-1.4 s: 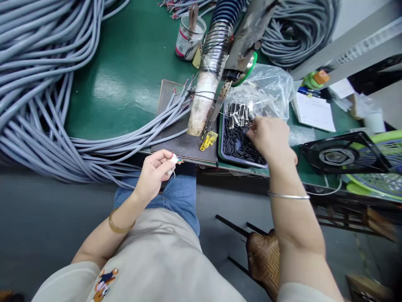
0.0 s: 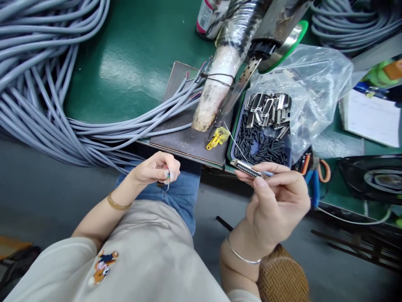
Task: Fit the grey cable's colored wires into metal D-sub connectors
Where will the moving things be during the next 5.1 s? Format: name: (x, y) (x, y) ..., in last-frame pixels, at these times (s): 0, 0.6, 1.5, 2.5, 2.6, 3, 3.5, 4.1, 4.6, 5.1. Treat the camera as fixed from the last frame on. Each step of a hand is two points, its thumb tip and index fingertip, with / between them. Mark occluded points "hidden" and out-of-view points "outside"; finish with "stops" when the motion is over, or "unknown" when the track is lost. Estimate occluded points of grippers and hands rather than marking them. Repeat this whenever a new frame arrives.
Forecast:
grey cable with colored wires: (167, 174) (194, 162) (203, 146) (201, 146) (201, 145) (203, 144) (203, 148) (201, 144) stops
metal D-sub connector: (247, 169) (211, 160) (214, 147) (212, 146) stops
thin solder wire: (236, 144) (240, 155) (236, 137) (233, 135) (234, 135) (235, 133) (233, 136) stops
left hand: (171, 172)/(164, 177) (201, 164)/(193, 167) (206, 148)/(205, 151) (204, 149)/(203, 151) (203, 148)/(202, 151) (207, 145)/(203, 151) (206, 150)/(204, 154) (204, 146)/(203, 150) (208, 145)/(204, 149) (207, 148)/(205, 151)
right hand: (253, 173)/(263, 186) (213, 174)/(208, 172) (214, 155)/(216, 158) (214, 154)/(215, 156) (213, 153)/(215, 155) (213, 150)/(215, 152) (212, 154)/(216, 159) (209, 152)/(212, 155) (209, 152)/(211, 154) (210, 152)/(213, 159)

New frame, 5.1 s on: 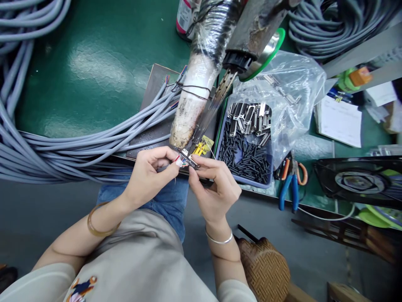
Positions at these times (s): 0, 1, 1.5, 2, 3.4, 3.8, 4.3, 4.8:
grey cable with colored wires: (179, 161) (178, 157) (179, 161) (178, 172) (176, 168) (177, 162) (178, 157) (178, 157)
metal D-sub connector: (190, 159) (188, 156) (188, 160) (192, 171) (185, 162) (185, 159) (189, 157) (190, 155)
thin solder wire: (211, 151) (210, 147) (209, 152) (221, 167) (207, 154) (206, 154) (206, 150) (207, 149)
left hand: (185, 165)/(183, 169) (183, 158)/(180, 164) (183, 161)/(181, 169) (187, 174)/(182, 177) (187, 172)/(175, 172) (186, 166)/(175, 167) (183, 159)/(176, 162) (185, 161)/(178, 162)
right hand: (190, 167)/(192, 177) (188, 164)/(190, 171) (188, 168)/(188, 172) (202, 188)/(206, 188) (191, 176)/(191, 178) (191, 173)/(191, 180) (192, 168)/(193, 174) (191, 166)/(193, 174)

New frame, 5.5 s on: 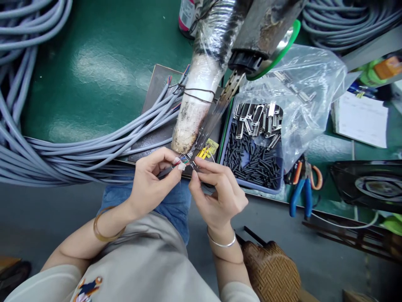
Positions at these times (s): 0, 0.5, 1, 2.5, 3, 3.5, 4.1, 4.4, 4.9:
grey cable with colored wires: (181, 164) (181, 166) (173, 178) (181, 164) (182, 165) (181, 168) (173, 197) (180, 207) (171, 182)
metal D-sub connector: (192, 162) (191, 161) (191, 175) (192, 161) (193, 162) (193, 168) (191, 195) (191, 198) (184, 174)
thin solder wire: (212, 156) (214, 157) hidden (210, 160) (209, 159) (212, 165) (204, 177) (199, 180) (217, 179)
left hand: (190, 167)/(182, 169) (187, 170)/(181, 168) (176, 182)/(177, 175) (190, 167)/(178, 169) (186, 167)/(181, 170) (187, 173)/(177, 172) (178, 196)/(177, 190) (182, 214)/(180, 218) (177, 186)/(174, 180)

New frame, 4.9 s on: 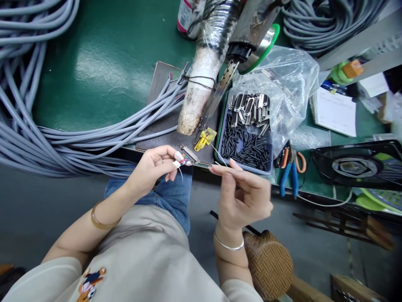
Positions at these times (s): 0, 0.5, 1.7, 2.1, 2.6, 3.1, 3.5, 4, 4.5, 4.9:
grey cable with colored wires: (179, 162) (175, 167) (182, 158) (185, 147) (187, 145) (187, 146) (188, 145) (187, 145) (185, 147) (189, 143)
metal D-sub connector: (190, 154) (187, 164) (191, 154) (194, 147) (194, 145) (193, 145) (194, 144) (193, 144) (191, 144) (194, 143)
thin solder wire: (219, 155) (209, 158) (210, 151) (211, 143) (210, 141) (211, 140) hidden hidden hidden hidden
left hand: (184, 164)/(181, 161) (173, 168)/(175, 172) (190, 160)/(179, 160) (190, 148)/(184, 150) (191, 145)/(186, 149) (187, 150)/(189, 153) (185, 147)/(191, 153) (185, 148)/(190, 154) (187, 149)/(187, 151) (187, 145)/(193, 151)
right hand: (224, 174)/(232, 169) (193, 178)/(193, 182) (195, 167)/(197, 171) (198, 158)/(199, 164) (197, 157)/(199, 161) (198, 155)/(199, 159) (198, 154)/(199, 156) (197, 153)/(198, 157) (197, 154)/(199, 158) (197, 152)/(198, 154)

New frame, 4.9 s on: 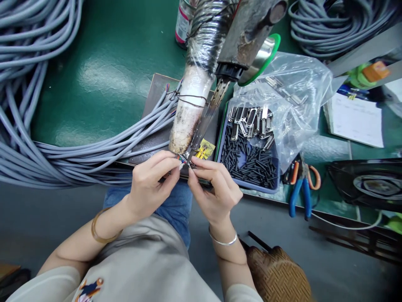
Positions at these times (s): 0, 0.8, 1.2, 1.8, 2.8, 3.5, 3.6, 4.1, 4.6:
grey cable with colored wires: (180, 162) (177, 195) (182, 219) (144, 190) (174, 191) (176, 199) (174, 197) (173, 196) (167, 183)
metal D-sub connector: (187, 161) (192, 192) (195, 213) (154, 192) (182, 182) (187, 184) (185, 186) (183, 181) (175, 174)
thin solder wire: hidden (221, 169) (269, 172) (225, 137) (211, 173) (206, 177) (209, 178) (214, 181) (210, 176)
small black heat-shrink sleeve: hidden hidden hidden hidden (189, 193) (190, 201) (190, 202) (185, 197) hidden
left hand: (178, 165)/(184, 170) (172, 195)/(187, 197) (180, 225)/(189, 225) (160, 194)/(155, 188) (177, 194)/(179, 193) (181, 206)/(184, 200) (182, 203)/(181, 203) (181, 201)/(179, 197) (177, 187)/(169, 189)
right hand: (190, 170)/(189, 175) (237, 183)/(233, 186) outside/(344, 208) (238, 153)/(237, 155) (196, 194)/(191, 197) (180, 198)/(187, 206) (191, 200)/(192, 199) (189, 202)/(182, 200) (222, 201)/(224, 189)

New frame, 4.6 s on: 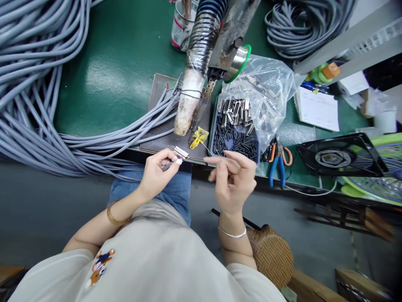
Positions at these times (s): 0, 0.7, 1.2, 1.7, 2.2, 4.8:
grey cable with colored wires: (175, 160) (178, 150) (181, 145) (182, 145) (181, 146) (190, 171)
metal D-sub connector: (181, 153) (185, 144) (188, 142) (188, 143) (187, 142) (215, 180)
thin solder wire: (208, 149) (201, 141) hidden hidden hidden hidden
left hand: (183, 162)/(176, 165) (183, 152)/(178, 154) (186, 146)/(181, 149) (187, 146)/(181, 150) (187, 147)/(181, 150) (216, 184)/(213, 153)
right hand: (218, 166)/(218, 156) (193, 155)/(192, 158) (195, 150)/(197, 154) (194, 149)/(194, 152) (194, 149)/(193, 154) unknown

